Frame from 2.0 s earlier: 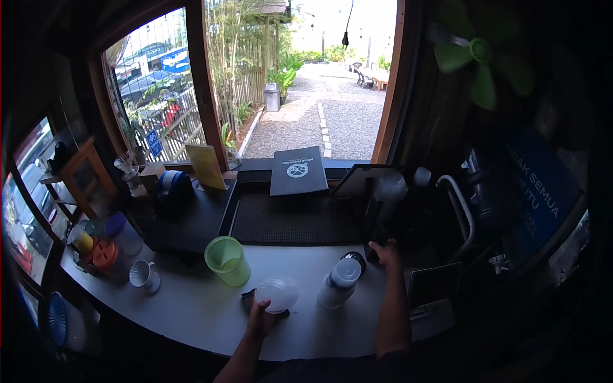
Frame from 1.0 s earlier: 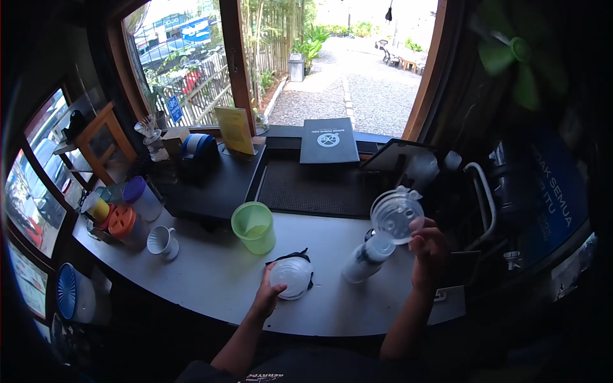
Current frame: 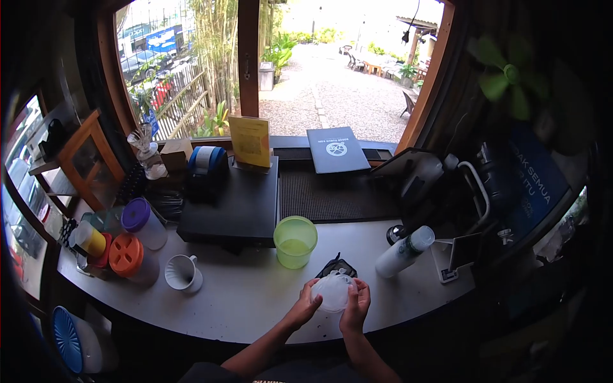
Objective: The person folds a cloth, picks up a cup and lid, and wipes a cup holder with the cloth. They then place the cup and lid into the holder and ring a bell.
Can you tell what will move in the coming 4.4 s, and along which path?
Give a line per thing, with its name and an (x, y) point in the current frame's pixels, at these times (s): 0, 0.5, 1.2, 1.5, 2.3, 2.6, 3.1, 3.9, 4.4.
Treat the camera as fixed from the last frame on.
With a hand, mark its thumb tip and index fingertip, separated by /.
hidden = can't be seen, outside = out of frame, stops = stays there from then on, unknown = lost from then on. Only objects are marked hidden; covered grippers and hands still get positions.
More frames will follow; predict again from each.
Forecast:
stack of large clear plastic lids: (333, 293) (344, 234) (305, 200) stops
stack of large translucent cups: (422, 178) (422, 178) (422, 178) (422, 178) (422, 178) (422, 174) (424, 172) (438, 164) (429, 154)
left hand: (321, 295)/(317, 280) (342, 237)/(332, 231) (302, 203)/(285, 208) (316, 202)/(292, 205) (397, 185)/(398, 189) (399, 181)/(403, 190) (400, 183)/(403, 191) (414, 166)/(415, 175) (400, 164)/(402, 165)
right hand: (353, 286)/(353, 280) (351, 231)/(358, 221) (479, 220)/(472, 225) (449, 208)/(445, 213) (440, 157)/(445, 159) (428, 161)/(439, 158) (427, 161)/(439, 156) (449, 152)/(458, 144) (453, 141)/(459, 128)

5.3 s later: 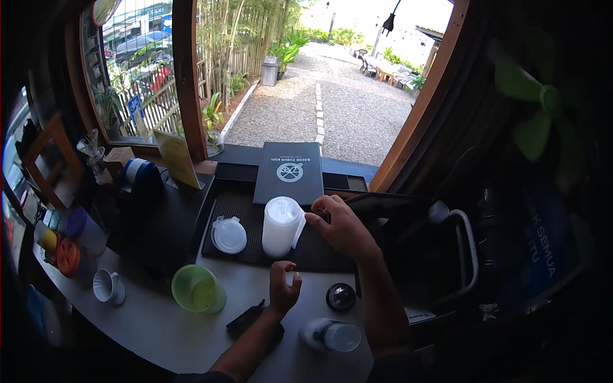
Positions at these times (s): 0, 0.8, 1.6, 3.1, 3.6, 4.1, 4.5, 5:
left hand: (299, 275)/(294, 265) (364, 257)/(364, 259) (355, 251)/(354, 249) (362, 251)/(358, 245) (360, 255)/(358, 250) (363, 252)/(367, 250) (363, 245)/(369, 242) (362, 256)/(365, 245)
right hand: (309, 214)/(317, 209) (379, 230)/(383, 227) (372, 231)/(378, 226) (366, 234)/(378, 223) (366, 232)/(380, 220) (367, 231)/(384, 220) (370, 229)/(379, 227) (372, 231)/(388, 224)

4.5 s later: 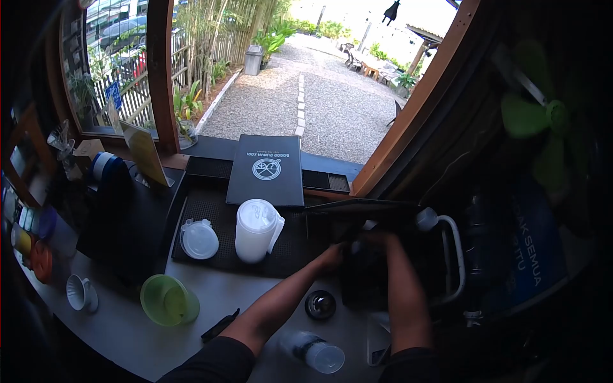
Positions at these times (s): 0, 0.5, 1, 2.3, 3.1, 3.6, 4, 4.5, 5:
stack of small clear plastic lids: hidden (364, 247) (390, 236) (200, 370) (203, 373) outside outside outside (147, 382)
left hand: (345, 250)/(351, 247) (343, 261)/(346, 249) (340, 265)/(344, 246) outside/(176, 366) outside/(195, 359) outside/(183, 379) outside outside outside/(140, 371)
right hand: (352, 234)/(361, 231) (355, 236)/(371, 227) (387, 214)/(398, 221) (216, 336)/(188, 336) (224, 378)/(226, 369) outside/(161, 376) outside outside (153, 381)/(153, 375)

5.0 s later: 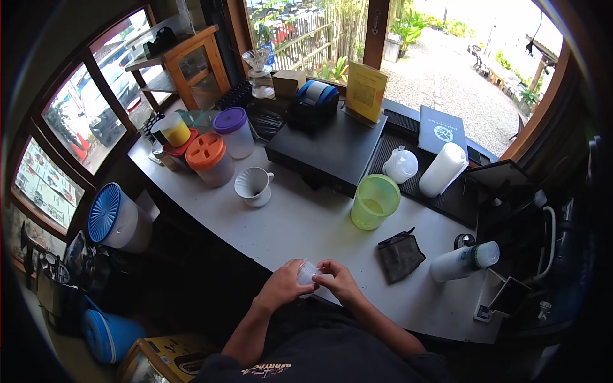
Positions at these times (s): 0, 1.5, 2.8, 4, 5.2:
stack of small clear plastic lids: (306, 277) (342, 262) (352, 270) (378, 262) (460, 204)
left hand: (318, 286)/(303, 265) (351, 276)/(343, 249) (360, 283)/(349, 259) (384, 250)/(384, 247) (375, 224)/(365, 195)
right hand: (315, 277)/(317, 271) (371, 279)/(368, 266) (385, 277)/(381, 273) (402, 263)/(401, 250) (438, 207)/(450, 219)

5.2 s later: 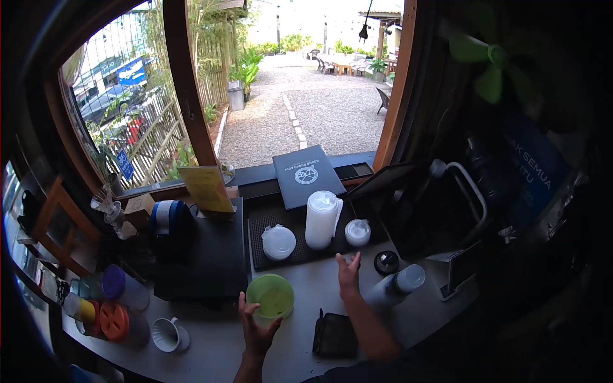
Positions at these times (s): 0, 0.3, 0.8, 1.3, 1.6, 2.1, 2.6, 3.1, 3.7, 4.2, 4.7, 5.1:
green plastic container: (270, 297) (255, 309) (234, 317) (241, 331) (254, 329) (219, 344) (190, 368) (206, 345) (209, 357) (242, 360) (277, 360) (291, 361)
slim stack of cups with green print: (396, 286) (396, 286) (359, 274) (266, 267) stops
dark folded cloth: (335, 335) (335, 335) (335, 335) (335, 335) (350, 336) (311, 334) (417, 282) outside (295, 351) (377, 279) outside (380, 314)
left hand: (284, 320)/(257, 304) (265, 331)/(238, 319) (243, 343)/(213, 329) (255, 355)/(222, 344) (265, 353)/(234, 341) (233, 369)/(197, 358) outside/(173, 382) (215, 370)/(186, 354) (224, 380)/(191, 369) (261, 382)/(225, 377) (298, 381)/(256, 380) (312, 380)/(273, 380)
right hand: (337, 256)/(356, 253) (357, 338)/(366, 341) (344, 301)/(363, 276) (273, 293)/(289, 259) (330, 354)/(323, 332) (297, 347)/(283, 335) (424, 275)/(419, 271) outside/(262, 381) (308, 363)/(288, 355) (373, 292)/(369, 284) outside (381, 313)/(376, 311)

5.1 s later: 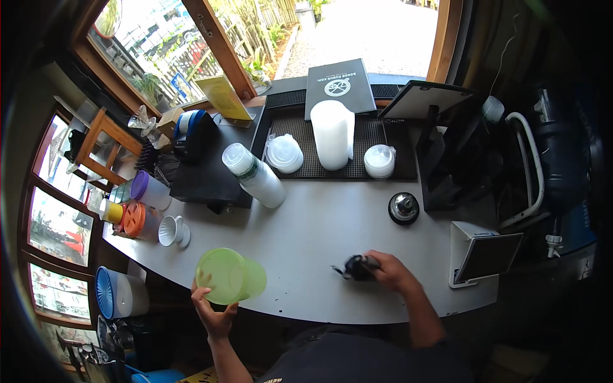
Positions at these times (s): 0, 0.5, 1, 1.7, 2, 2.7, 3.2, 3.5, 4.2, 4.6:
green plastic container: (229, 277) (308, 242) (257, 238) (268, 227) (276, 217) stops
dark folded cloth: (357, 268) (411, 307) (325, 291) (362, 250) (356, 252) stops
left hand: (240, 306)/(209, 289) (308, 269)/(289, 245) (256, 262)/(241, 238) (273, 256)/(257, 218) (282, 249)/(263, 211) (255, 240)/(248, 226) (305, 269)/(296, 271) (332, 246)/(322, 245) (327, 275)/(319, 265) (332, 293)/(328, 281)
right hand: (365, 268)/(361, 262) (419, 302)/(429, 294) (331, 284)/(339, 281) (336, 266)/(344, 245) (345, 267)/(353, 256) (468, 169)/(466, 165) (438, 202)/(441, 202) (437, 197)/(438, 194) (464, 183)/(480, 169) (429, 196)/(428, 188)

